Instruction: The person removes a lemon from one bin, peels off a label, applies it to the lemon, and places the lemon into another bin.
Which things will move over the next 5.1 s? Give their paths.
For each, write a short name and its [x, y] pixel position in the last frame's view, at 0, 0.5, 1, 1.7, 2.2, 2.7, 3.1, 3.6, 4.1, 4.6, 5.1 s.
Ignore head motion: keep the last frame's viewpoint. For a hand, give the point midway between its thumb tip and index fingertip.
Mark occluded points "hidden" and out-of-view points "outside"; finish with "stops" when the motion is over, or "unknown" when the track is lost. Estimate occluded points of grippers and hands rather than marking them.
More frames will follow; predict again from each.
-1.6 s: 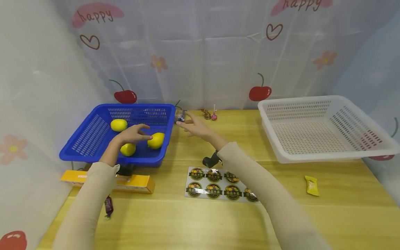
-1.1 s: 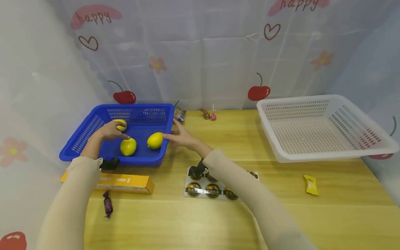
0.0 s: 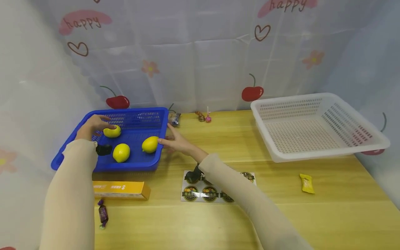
yellow lemon: [112, 131] [112, 131] [117, 134] [126, 114] [153, 112] [190, 129] [207, 142] [215, 149] stops
left hand: [115, 123] [119, 124] [118, 132] [130, 112] [159, 111] [196, 130] [211, 142] [219, 150] stops
right hand: [165, 131] [165, 131] [166, 132] [166, 132] [190, 142] [224, 153] [238, 165] [242, 173] [244, 176] [245, 178] [246, 179]

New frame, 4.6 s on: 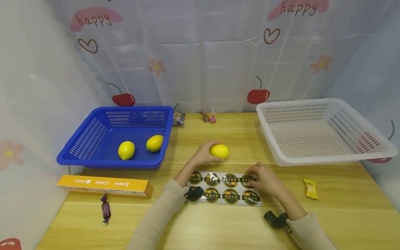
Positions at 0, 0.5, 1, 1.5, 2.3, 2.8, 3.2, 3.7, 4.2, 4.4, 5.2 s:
yellow lemon: [219, 151] [219, 151] [219, 151] [219, 150] [218, 151] [218, 151] [218, 150] [218, 147] [214, 130] [214, 128] [217, 127]
round fruit label: [248, 181] [248, 181] [247, 181] [247, 182] [248, 181] [244, 164] [238, 151] [233, 140] [227, 127] [226, 125] [219, 125]
left hand: [224, 151] [224, 151] [223, 151] [222, 147] [233, 185] [230, 177] [220, 148] [222, 146] [217, 125] [216, 121] [217, 115]
right hand: [248, 180] [249, 182] [249, 181] [250, 179] [252, 178] [249, 164] [241, 150] [237, 135] [234, 122] [233, 120] [227, 120]

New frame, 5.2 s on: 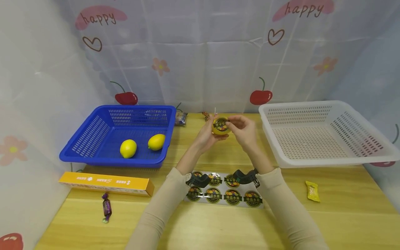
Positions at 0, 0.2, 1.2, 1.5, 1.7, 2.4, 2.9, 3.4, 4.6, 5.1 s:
left hand: [219, 115] [221, 118] [221, 120] [220, 120] [220, 121] [221, 121] [222, 122] [221, 121] [217, 123] [218, 123]

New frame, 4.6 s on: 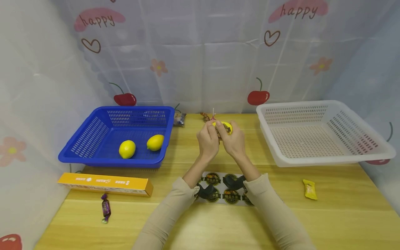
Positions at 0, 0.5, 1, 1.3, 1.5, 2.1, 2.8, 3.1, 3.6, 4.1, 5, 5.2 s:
yellow lemon: [223, 128] [224, 129] [223, 130] [225, 131] [222, 130] [222, 131] [217, 136] [221, 131] [221, 128] [220, 130] [222, 135] [232, 132]
round fruit label: [223, 130] [222, 130] [223, 130] [224, 131] [222, 131] [222, 131] [219, 136] [222, 132] [222, 131] [223, 132] [225, 134] [235, 131]
left hand: [215, 122] [217, 122] [216, 125] [220, 124] [221, 122] [220, 124] [218, 124] [219, 122] [219, 121] [218, 123] [217, 127] [210, 132]
right hand: [222, 127] [228, 124] [232, 126] [231, 124] [226, 125] [230, 121] [221, 126] [226, 128] [225, 126] [228, 124] [228, 129] [238, 126]

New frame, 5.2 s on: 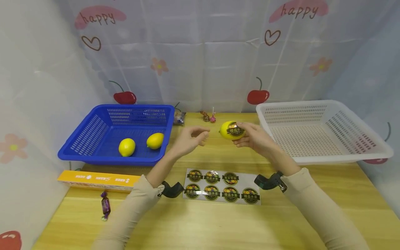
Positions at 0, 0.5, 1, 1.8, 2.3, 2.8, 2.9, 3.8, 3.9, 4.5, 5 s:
yellow lemon: [232, 131] [284, 104] [284, 112] [273, 125] stops
yellow lemon: [127, 147] [127, 147] [127, 147] [133, 145] [135, 141] [150, 114] [155, 113] [208, 131] [211, 137] [216, 149] [218, 145]
round fruit label: [235, 129] [288, 103] [285, 110] [271, 122] [275, 121] stops
left hand: [209, 131] [148, 124] [135, 138] [139, 142] [142, 136] [154, 112] [158, 110] [211, 128] [214, 134] [219, 145] [217, 146]
right hand: [237, 125] [287, 99] [285, 109] [273, 124] [282, 120] [280, 116] [278, 118] [242, 143] [238, 147] [235, 169] [236, 174]

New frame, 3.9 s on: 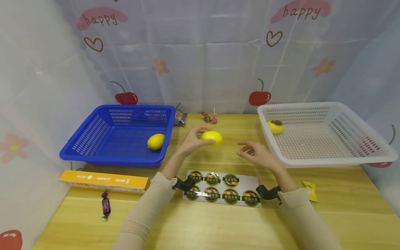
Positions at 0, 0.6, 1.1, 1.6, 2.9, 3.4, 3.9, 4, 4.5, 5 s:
yellow lemon: [211, 138] [217, 150] [218, 147] [217, 144] stops
round fruit label: [231, 180] [231, 180] [231, 180] [231, 180] [226, 169] [226, 169] [227, 169] [226, 169] [230, 165] [237, 161]
sheet of round labels: [222, 187] [222, 187] [222, 187] [222, 187] [219, 179] [218, 179] [218, 179] [219, 179] [220, 183] [221, 183]
left hand: [214, 135] [219, 147] [218, 147] [217, 142] [218, 169] [218, 168] [219, 167] [218, 167] [217, 167] [216, 141]
right hand: [239, 149] [235, 171] [237, 176] [238, 179] [232, 163] [228, 166] [228, 166] [229, 167] [234, 163] [241, 155]

